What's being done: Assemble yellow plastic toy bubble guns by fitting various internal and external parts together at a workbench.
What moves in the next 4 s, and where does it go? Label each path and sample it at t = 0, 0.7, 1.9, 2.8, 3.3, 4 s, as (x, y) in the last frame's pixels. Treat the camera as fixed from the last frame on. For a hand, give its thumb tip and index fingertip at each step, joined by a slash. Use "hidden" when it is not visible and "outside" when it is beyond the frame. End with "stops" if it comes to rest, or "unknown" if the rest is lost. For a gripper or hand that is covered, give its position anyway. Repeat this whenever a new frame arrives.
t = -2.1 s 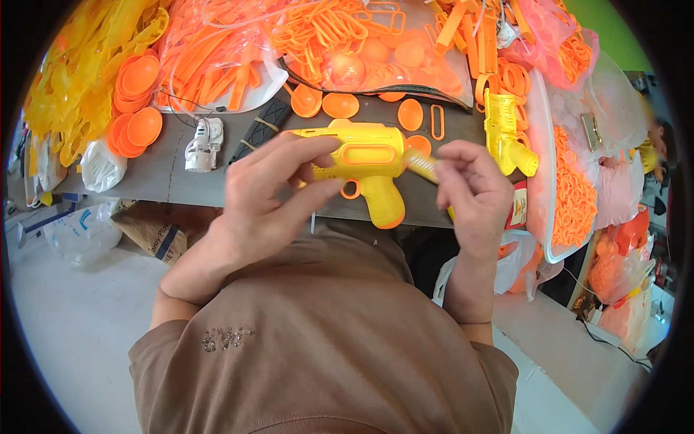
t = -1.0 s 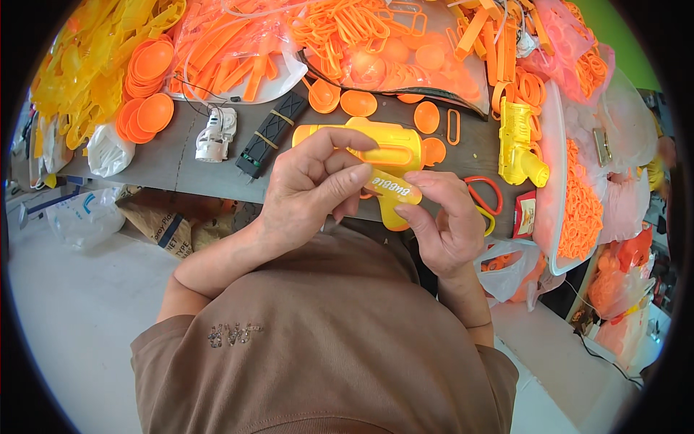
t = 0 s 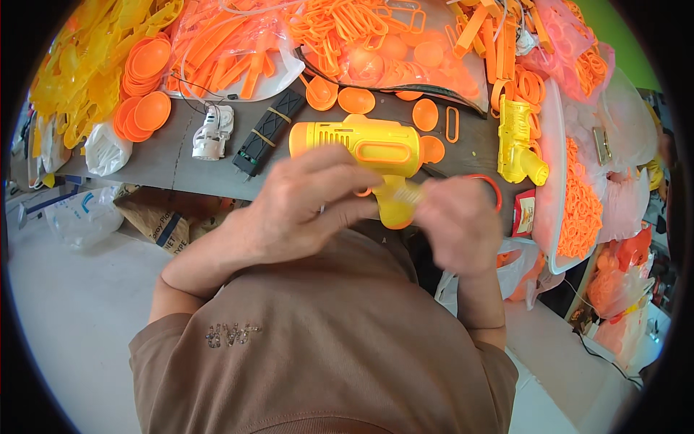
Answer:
assembled yellow bubble gun: (367, 151) (371, 153) (371, 152) (393, 164) (244, 249) hidden
oval Bubble label plate: (404, 192) (400, 156) (386, 155) (408, 172) (256, 264) hidden
left hand: (362, 213)/(377, 192) (340, 178)/(362, 154) (330, 178)/(367, 158) (365, 191)/(365, 129) (254, 279)/(246, 217) (145, 204)/(137, 203)
right hand: (415, 219)/(414, 211) (414, 167)/(422, 136) (403, 164)/(408, 143) (429, 168)/(441, 118) (264, 259)/(234, 214) (278, 231)/(254, 209)

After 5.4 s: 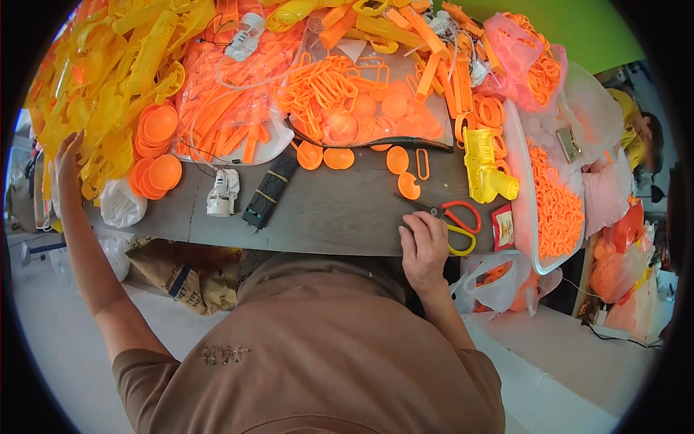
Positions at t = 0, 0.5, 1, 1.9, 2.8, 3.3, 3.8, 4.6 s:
yellow gun shell half: hidden hidden hidden (282, 259) (365, 195) (350, 184) (350, 198) (350, 198)
white bubble motor with tube: (245, 37) (245, 37) (245, 37) (245, 37) (245, 37) (245, 37) (245, 37) (257, 66)
left hand: (80, 134)/(79, 136) (78, 146)/(74, 145) (67, 150)/(68, 144) (280, 216)/(303, 207) (351, 258)/(358, 222) (339, 242)/(340, 206) (180, 78)/(180, 66) (229, 35)/(258, 53)
right hand: (405, 229)/(409, 219) (414, 196)/(426, 176) (421, 194)/(430, 171) (324, 251)/(329, 213) (399, 206)/(380, 207) (376, 195)/(377, 197) (232, 28)/(233, 9) outside

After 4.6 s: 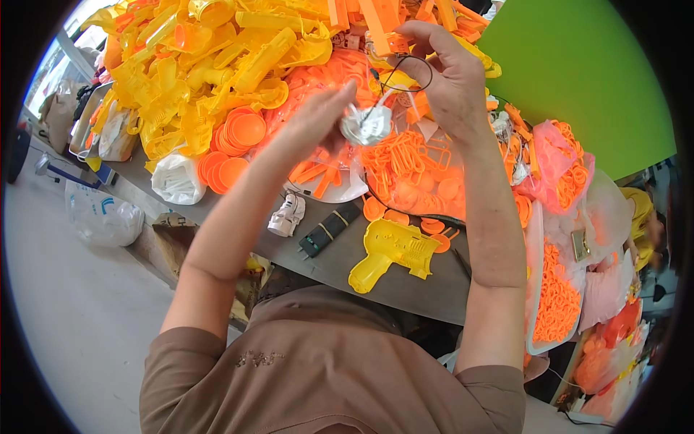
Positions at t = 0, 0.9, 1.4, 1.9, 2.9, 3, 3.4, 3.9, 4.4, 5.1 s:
white bubble motor with tube: (367, 124) (410, 153) (430, 151) (498, 134) (414, 226) (419, 225) (422, 222) (423, 222) (429, 229) (429, 234)
orange battery compartment: (380, 24) (432, 188) stops
left hand: (347, 84)/(359, 108) (424, 167)/(420, 149) (446, 173)/(439, 147) (500, 149)/(494, 131) (415, 245)/(407, 224) (421, 246)/(412, 225) (425, 241)/(413, 225) (423, 242)/(410, 228) (424, 246)/(420, 225) (418, 251)/(418, 227)
right hand: (391, 60)/(393, 34) (444, 207)/(458, 197) (452, 216)/(462, 189) (512, 160)/(500, 147) (414, 263)/(413, 261) (417, 263)/(419, 263) (416, 257)/(416, 262) (414, 257)/(417, 263) (407, 261)/(415, 247) (410, 274)/(418, 253)

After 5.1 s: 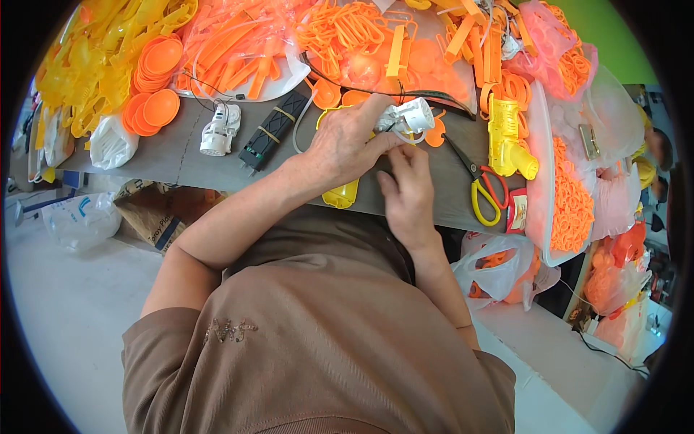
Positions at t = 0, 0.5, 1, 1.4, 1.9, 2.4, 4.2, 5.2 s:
white bubble motor with tube: (406, 118) (418, 123) (419, 126) (417, 130) (406, 121) (400, 125) (400, 117) (378, 126)
orange battery compartment: (397, 51) (397, 51) (376, 80) (358, 107) (336, 142) (335, 130) (344, 122) hidden
left hand: (395, 140)/(388, 109) (385, 191)/(393, 135) (385, 64)/(406, 60) (373, 76)/(383, 70) (342, 157)/(354, 117) (344, 139)/(345, 114) (354, 133)/(358, 109) (357, 146)/(358, 141)
right hand: (391, 171)/(396, 144) (431, 124)/(436, 103) (445, 128)/(438, 105) (444, 132)/(436, 108) (425, 123)/(425, 106) (415, 129)/(421, 111) (414, 123)/(416, 116) (373, 126)/(373, 110)

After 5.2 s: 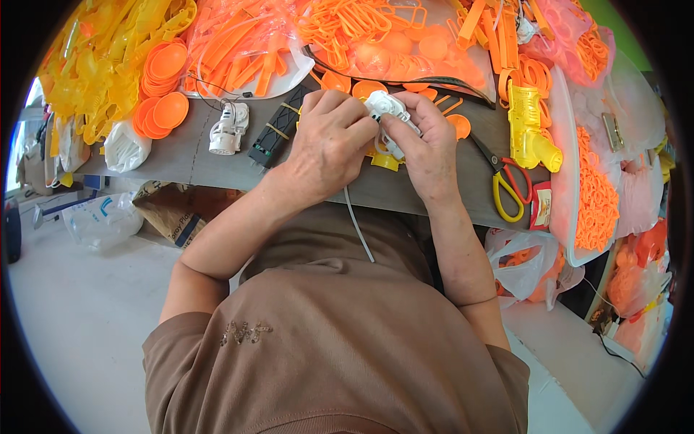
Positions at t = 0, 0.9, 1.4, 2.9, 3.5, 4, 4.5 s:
yellow gun shell half: (380, 154) (380, 154) (374, 156) (352, 105) (355, 107) (389, 140) (358, 119)
white bubble motor with tube: (390, 117) (392, 137) (391, 144) (350, 69) (360, 73) (409, 118) (402, 104)
orange battery compartment: hidden (321, 193) (314, 190) (322, 151) (319, 157) (330, 183) (351, 139)
left hand: (369, 139)/(370, 133) (360, 141)/(393, 112) (352, 137)/(389, 109) (335, 100)/(344, 56) (335, 105)/(351, 58) (380, 131)/(407, 101) (366, 161)/(362, 138)
right hand: (385, 118)/(384, 100) (394, 154)/(404, 103) (387, 178)/(392, 106) (365, 118)/(384, 45) (356, 119)/(387, 48) (402, 162)/(426, 96) (455, 175)/(480, 145)

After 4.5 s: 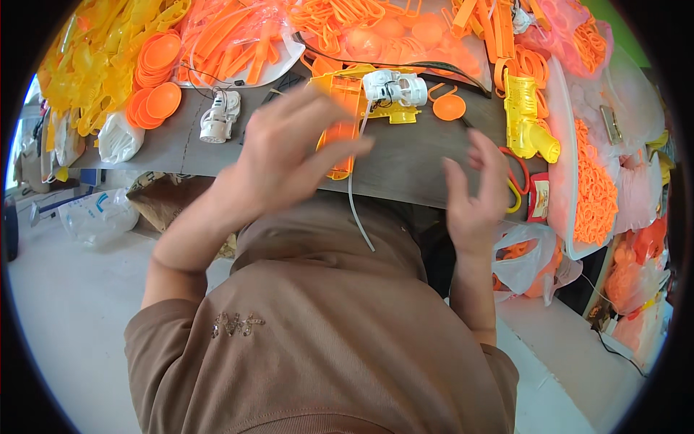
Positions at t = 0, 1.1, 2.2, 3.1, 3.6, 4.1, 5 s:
red and yellow scissors: (510, 174) (415, 262) (409, 256) (492, 158) stops
left hand: (357, 146)/(352, 122) (376, 220)/(387, 210) (379, 222)/(388, 213) (110, 134)/(107, 128) (125, 141)/(119, 131) (128, 142)/(122, 130) (393, 185)/(400, 172)
right hand: (450, 163)/(477, 131) (397, 287)/(411, 231) (386, 269)/(400, 233) (505, 171)/(499, 141) (429, 192)/(422, 169) (371, 198)/(387, 182) (418, 185)/(426, 172)

